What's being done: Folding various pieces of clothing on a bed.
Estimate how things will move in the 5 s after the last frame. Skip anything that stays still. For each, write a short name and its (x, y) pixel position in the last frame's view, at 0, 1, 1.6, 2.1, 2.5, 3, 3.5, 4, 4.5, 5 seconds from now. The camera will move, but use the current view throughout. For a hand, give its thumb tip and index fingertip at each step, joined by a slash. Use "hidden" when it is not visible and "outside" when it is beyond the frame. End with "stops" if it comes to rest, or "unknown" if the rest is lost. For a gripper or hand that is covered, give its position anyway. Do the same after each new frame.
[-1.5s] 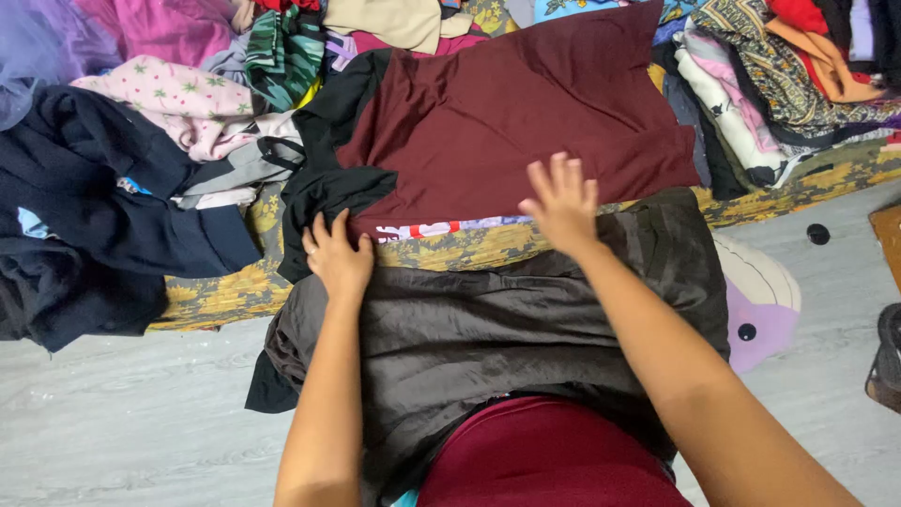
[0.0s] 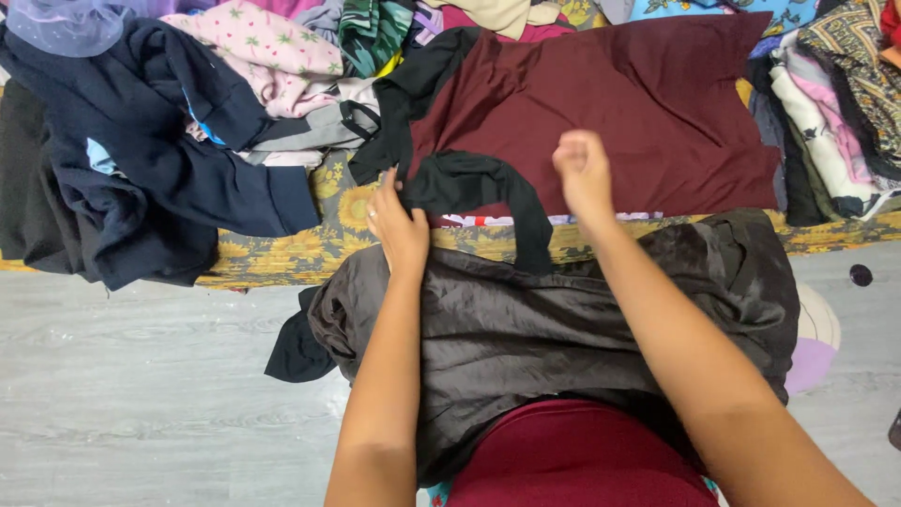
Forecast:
maroon printed shirt with black sleeves: (577, 124) (572, 128) (571, 132) (571, 132) (574, 132) (578, 129) (571, 137) (569, 133) (573, 129) (560, 131)
left hand: (414, 210)/(393, 171) (402, 220)/(410, 203) (402, 222)/(413, 211) (408, 223)/(418, 213) (409, 224)/(418, 215) (431, 173)/(423, 167) (449, 159)/(438, 166) (448, 156)/(438, 168) (448, 157)/(441, 157) (413, 77)/(404, 47)
right hand: (556, 152)/(561, 139) (619, 189)/(650, 166) (710, 132)/(712, 132) (643, 192)/(665, 174) (692, 150)/(700, 137) (690, 148)/(693, 141) (690, 144)/(687, 138) (546, 196)/(552, 163) (647, 163)/(675, 140) (682, 65)/(690, 42)

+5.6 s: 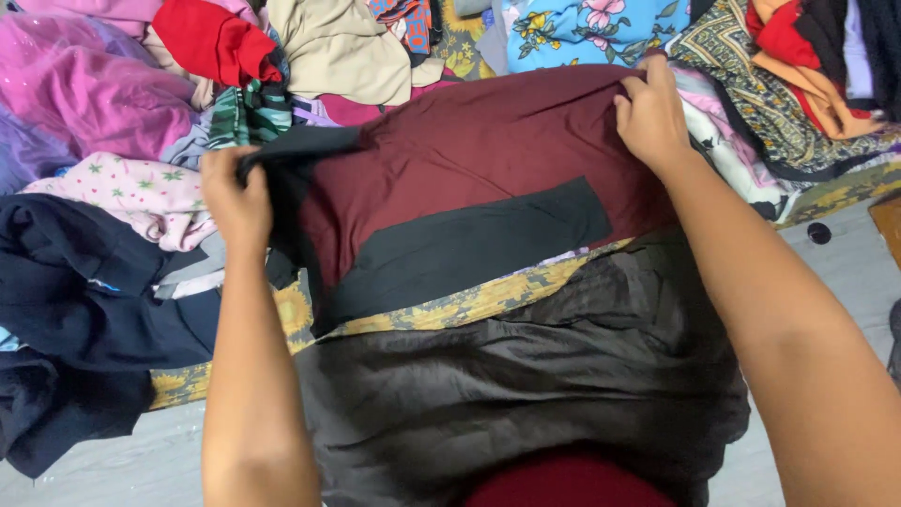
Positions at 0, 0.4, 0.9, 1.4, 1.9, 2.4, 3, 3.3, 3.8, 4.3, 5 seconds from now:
maroon printed shirt with black sleeves: (472, 183) (485, 220) (494, 219) (486, 214) (459, 256) (464, 306) (455, 247) (459, 239) (481, 228) (482, 219) (491, 220)
left hand: (254, 168)/(252, 154) (276, 280)/(278, 272) (316, 285)/(297, 264) (306, 276)/(260, 258) (197, 284)/(187, 276) (369, 286)/(238, 214) (281, 247)/(286, 230) (289, 207)/(291, 214) (370, 220)/(352, 204) (382, 246)/(360, 226) (385, 248)/(365, 227)
right hand: (617, 99)/(624, 86) (641, 178)/(647, 162) (508, 226)/(503, 187) (487, 255)/(480, 211) (451, 254)/(444, 209) (363, 189)/(365, 156) (513, 215)/(504, 190) (587, 161)/(586, 153) (562, 197)/(577, 159) (520, 207)/(530, 167) (643, 173)/(665, 157)

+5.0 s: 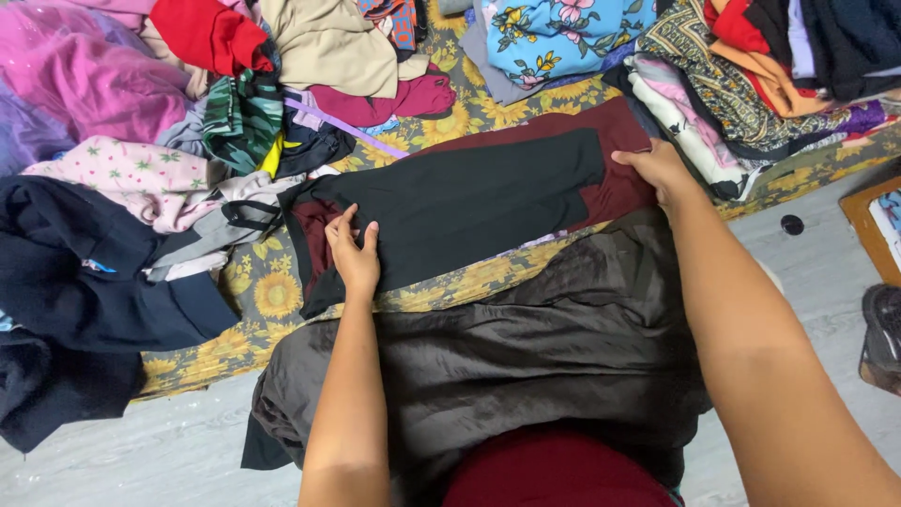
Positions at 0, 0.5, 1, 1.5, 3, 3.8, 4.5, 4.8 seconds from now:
maroon printed shirt with black sleeves: (476, 200) (474, 204) (425, 219) (421, 221) (431, 226) (412, 237) (411, 152) (418, 197)
left hand: (375, 225)/(356, 205) (370, 229)/(355, 210) (372, 231)/(358, 213) (370, 231)/(356, 214) (395, 226)/(396, 213) (376, 240)/(359, 227) (355, 247)/(371, 234) (341, 246)/(370, 231)
right hand: (615, 155)/(636, 142) (612, 143)/(633, 150) (479, 175)/(474, 151) (465, 238)/(456, 197) (408, 272)/(405, 233) (433, 250)/(431, 211) (436, 155)/(436, 85) (447, 261)/(414, 241)

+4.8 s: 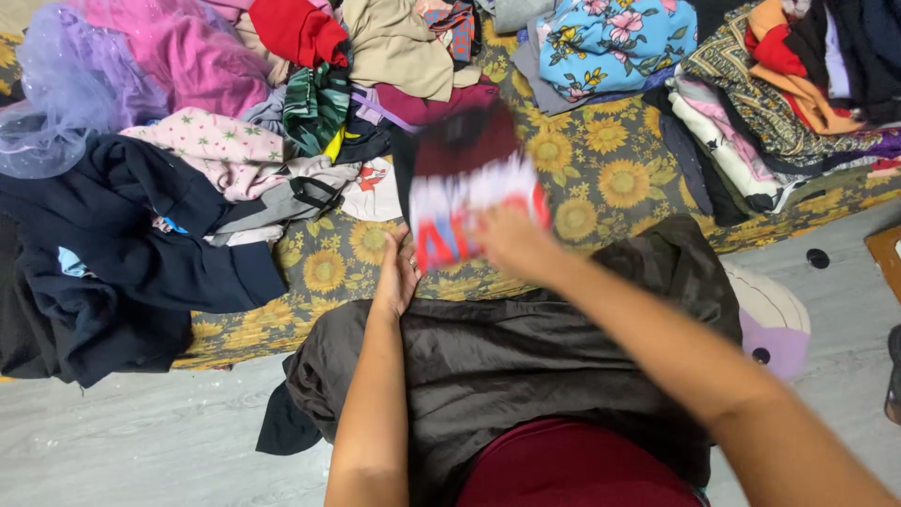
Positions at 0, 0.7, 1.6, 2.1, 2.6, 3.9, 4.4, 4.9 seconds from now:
maroon printed shirt with black sleeves: (469, 190) (483, 206) (582, 75) outside stops
small pink patterned pants: (211, 149) (211, 149) (211, 149) (211, 149) (211, 149) (211, 149) (188, 143) (251, 212)
left hand: (386, 234)/(411, 226) (457, 233)/(438, 216) (444, 224)/(446, 218) (464, 239)/(467, 237) (463, 226)/(465, 221) (383, 251)/(382, 238) (361, 252)/(337, 233) (364, 225)/(309, 196)
right hand: (486, 254)/(458, 232) (501, 260)/(505, 243) (602, 67)/(588, 50) outside outside (308, 197)/(286, 175) (282, 129)/(261, 128) (407, 96)/(347, 94)

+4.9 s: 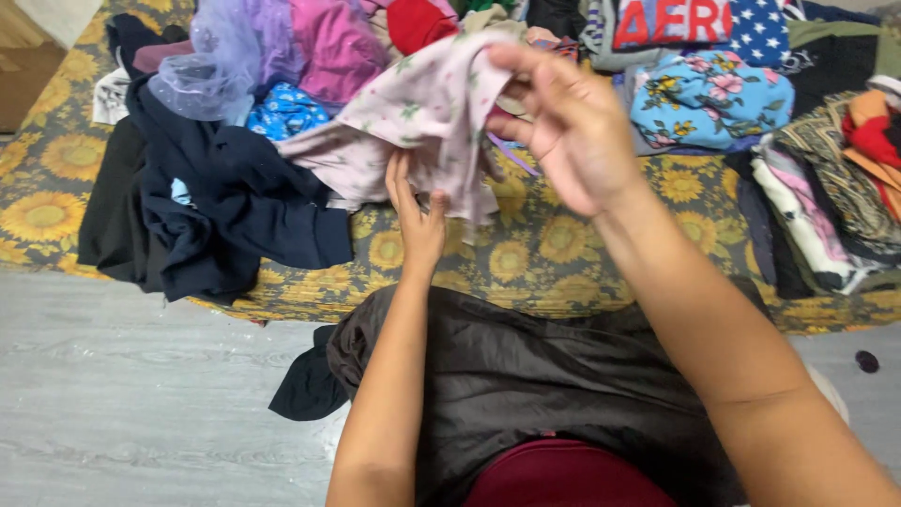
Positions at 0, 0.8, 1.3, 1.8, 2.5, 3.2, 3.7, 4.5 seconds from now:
small pink patterned pants: (408, 127) (599, 215) (607, 149) (655, 100) (536, 202) (543, 217) (550, 223) (543, 236)
left hand: (442, 189)/(405, 154) (591, 213)/(588, 219) (667, 37)/(655, 17) outside (449, 216)/(451, 184) (435, 251)/(434, 223) (456, 200)/(452, 182) (442, 204)/(448, 186)
right hand: (545, 65)/(496, 59) (801, 124)/(791, 95) (592, 229)/(556, 215) (606, 205)/(605, 188) (632, 253)/(654, 253) (635, 253)/(657, 230) (581, 262)/(594, 230) (612, 192)/(594, 184)

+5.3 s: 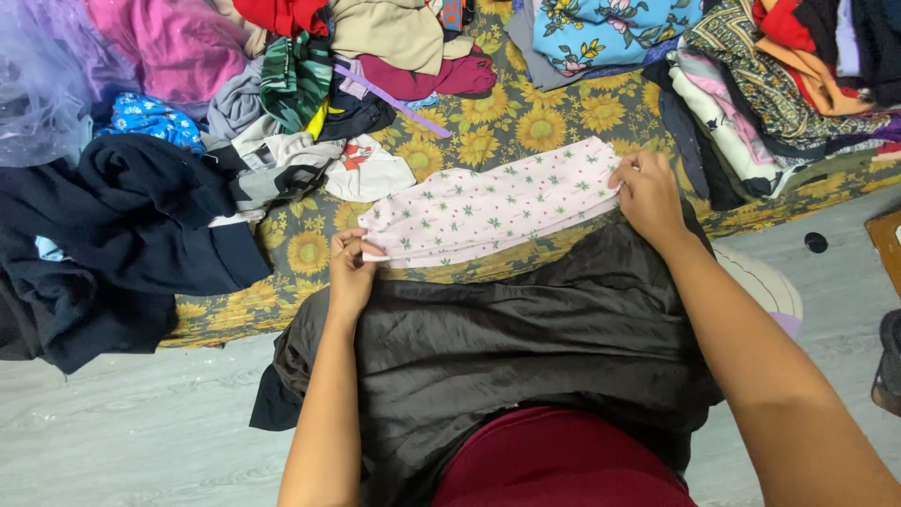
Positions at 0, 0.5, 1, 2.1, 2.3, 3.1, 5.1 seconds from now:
small pink patterned pants: (493, 208) (488, 210) (493, 205) (500, 207) (514, 193) (560, 191) hidden
left hand: (377, 262)/(381, 255) (379, 235)/(364, 228) (381, 233)/(367, 229) (379, 232)/(370, 215) (408, 208)/(396, 187) (506, 214)/(494, 186) (492, 215)/(487, 201)
right hand: (623, 185)/(613, 185) (596, 146)/(608, 132) (606, 141)/(614, 138) (550, 182)/(574, 152) (448, 283)/(451, 214) (557, 225)/(592, 215) unknown

